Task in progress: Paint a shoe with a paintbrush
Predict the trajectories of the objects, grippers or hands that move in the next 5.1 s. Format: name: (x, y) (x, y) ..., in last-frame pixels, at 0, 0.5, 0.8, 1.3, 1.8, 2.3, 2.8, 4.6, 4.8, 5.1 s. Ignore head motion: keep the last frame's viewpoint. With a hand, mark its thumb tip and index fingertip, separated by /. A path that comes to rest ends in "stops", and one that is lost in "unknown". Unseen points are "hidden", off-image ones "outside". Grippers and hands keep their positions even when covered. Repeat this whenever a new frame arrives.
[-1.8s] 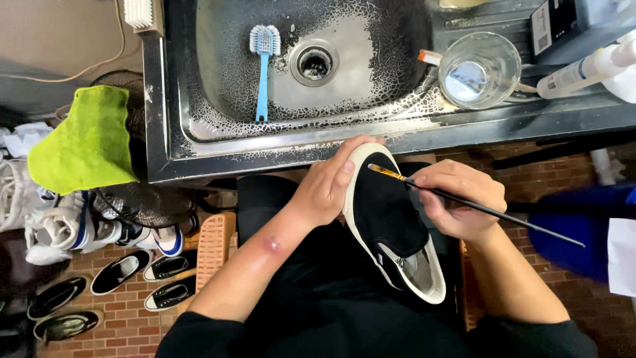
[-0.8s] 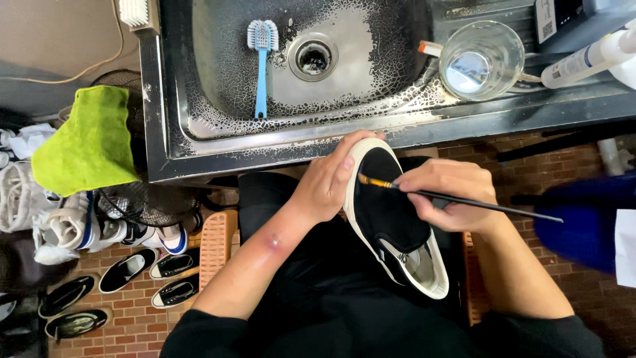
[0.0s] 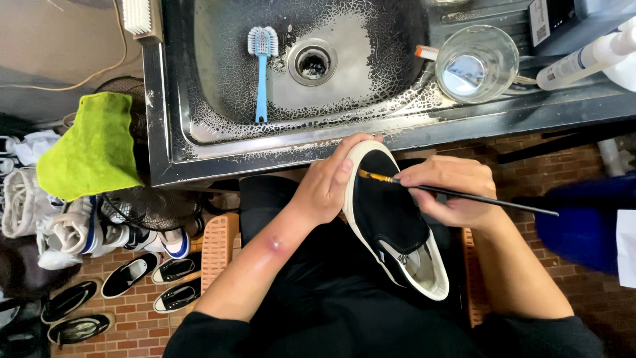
black slip-on shoe with white sole: (395, 221) (396, 221) (395, 220) (396, 220) (396, 221) (396, 222) (385, 233) (340, 277) (335, 303) (336, 314)
long black paintbrush: (458, 194) (457, 196) (453, 204) (458, 199) (453, 206) (457, 205) (575, 153) hidden (410, 244) (391, 303)
left hand: (353, 156)/(380, 127) (352, 158)/(379, 130) (353, 159)/(380, 130) (353, 156)/(379, 128) (352, 156)/(379, 128) (352, 157)/(379, 129) (326, 173)/(347, 157) (260, 266)/(283, 240) (254, 294)/(277, 265) (262, 307)/(281, 275)
right hand: (406, 185)/(398, 184) (402, 188)/(396, 191) (398, 203)/(392, 206) (404, 197)/(397, 198) (401, 209)/(393, 210) (403, 206)/(396, 207) (543, 133)/(538, 131) unknown

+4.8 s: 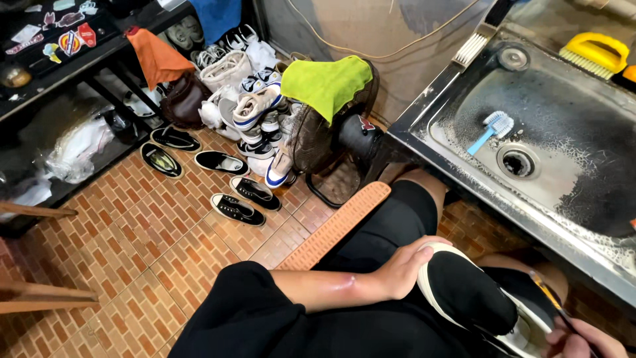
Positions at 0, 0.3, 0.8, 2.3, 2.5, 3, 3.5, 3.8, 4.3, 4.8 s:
black slip-on shoe with white sole: (485, 304) (477, 312) (499, 307) (500, 302) (500, 301) (499, 302) (499, 301) (499, 302) (498, 298) (495, 297)
long black paintbrush: (570, 324) (541, 342) outside (507, 335) (504, 336) (508, 339) (511, 337) (510, 339) stops
right hand: (571, 332)/(566, 324) (532, 338)/(537, 332) (510, 344)/(511, 337) (481, 306)/(477, 299) (478, 306)/(475, 301) (476, 310)/(472, 306) (481, 309)/(476, 307) stops

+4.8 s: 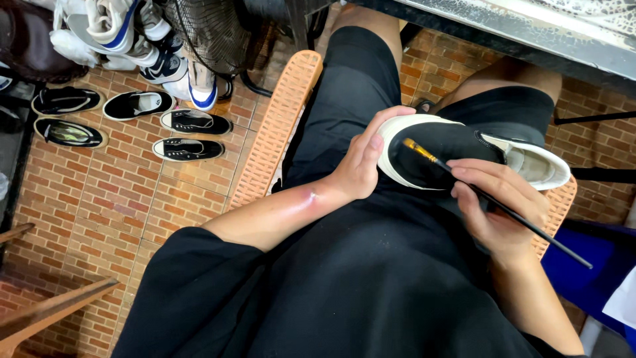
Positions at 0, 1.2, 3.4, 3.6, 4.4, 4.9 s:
black slip-on shoe with white sole: (469, 155) (470, 154) (491, 195) (492, 196) (499, 192) (491, 182)
long black paintbrush: (497, 204) (508, 211) hidden hidden hidden outside
left hand: (377, 133)/(409, 113) (372, 128)/(407, 109) (475, 241)/(485, 190) (470, 245)/(488, 192) (437, 215)/(495, 167) (446, 141)/(448, 158)

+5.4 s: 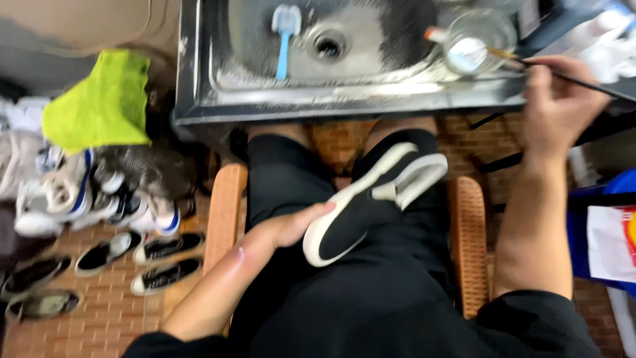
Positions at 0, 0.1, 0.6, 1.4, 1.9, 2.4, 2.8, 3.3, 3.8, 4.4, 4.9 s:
black slip-on shoe with white sole: (370, 207) (359, 199) (361, 203) stops
long black paintbrush: (564, 77) (543, 100) (435, 245) (417, 245) (433, 218) (436, 219) (442, 193) (438, 161) (430, 158) (423, 148) (533, 86)
left hand: (331, 205)/(347, 224) (324, 206)/(343, 221) (331, 206)/(355, 218) (334, 211)/(346, 203) (337, 210)/(348, 193) (343, 212)/(352, 189) (347, 218)/(349, 190) (347, 218)/(349, 190) (348, 218)/(350, 190) (348, 218)/(350, 190) (342, 214)/(351, 189)
right hand: (542, 68)/(533, 62) (534, 94)/(527, 91) (391, 240)/(391, 238) (373, 244)/(370, 242) (394, 212)/(386, 207) (390, 218)/(387, 217) (398, 202)/(393, 202) (402, 177)/(398, 175) (397, 177)/(393, 175) (395, 166)/(392, 165) (508, 85)/(492, 86)

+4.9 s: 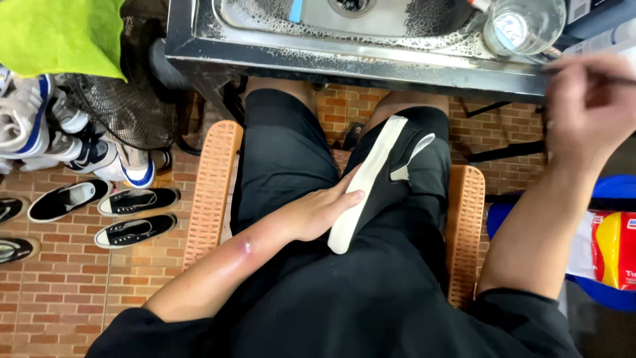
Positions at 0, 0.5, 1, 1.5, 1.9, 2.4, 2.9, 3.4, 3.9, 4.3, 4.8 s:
black slip-on shoe with white sole: (378, 183) (389, 185) (385, 174) (396, 165) (400, 168) (394, 172) (403, 172) stops
long black paintbrush: (594, 74) (611, 33) (525, 110) (470, 158) (452, 201) (472, 248) (454, 247) (465, 237) (467, 227) (463, 241) (460, 246)
left hand: (359, 189)/(364, 162) (353, 181)/(369, 199) (352, 170)/(367, 184) (353, 160)/(372, 180) (357, 164)/(375, 185) (355, 173)/(366, 188) (371, 173)/(376, 204) (376, 179)/(377, 211) stops
right hand: (565, 68)/(546, 67) (565, 32)/(558, 34) unknown

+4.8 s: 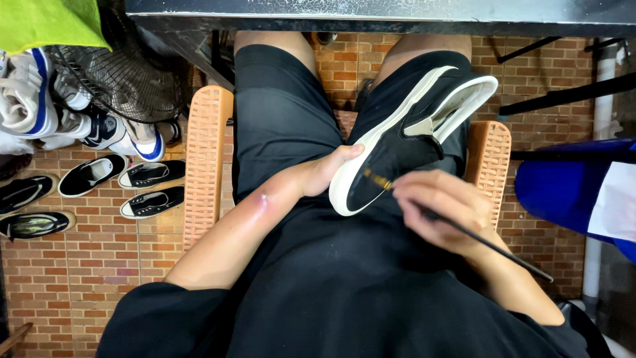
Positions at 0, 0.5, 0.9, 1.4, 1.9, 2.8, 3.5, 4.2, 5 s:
black slip-on shoe with white sole: (408, 138) (410, 142) (411, 144) (410, 144) (420, 131) (311, 85) (323, 92) (336, 99) (348, 109)
long black paintbrush: (459, 226) (475, 233) (494, 206) (503, 207) outside outside (508, 215) (537, 151) (544, 168)
left hand: (369, 147)/(375, 183) (371, 152)/(389, 151) (370, 155)/(389, 145) (369, 157)/(388, 145) (361, 162)/(391, 151) (283, 152)/(313, 117) (284, 162)/(322, 138) (285, 156)/(338, 130) (287, 169)/(332, 150)
right hand: (395, 201)/(395, 196) (408, 195)/(406, 192) (430, 169)/(430, 164) (430, 170)/(429, 164) outside outside (404, 210)/(403, 200) (427, 142)/(428, 140) (430, 151)/(431, 146)

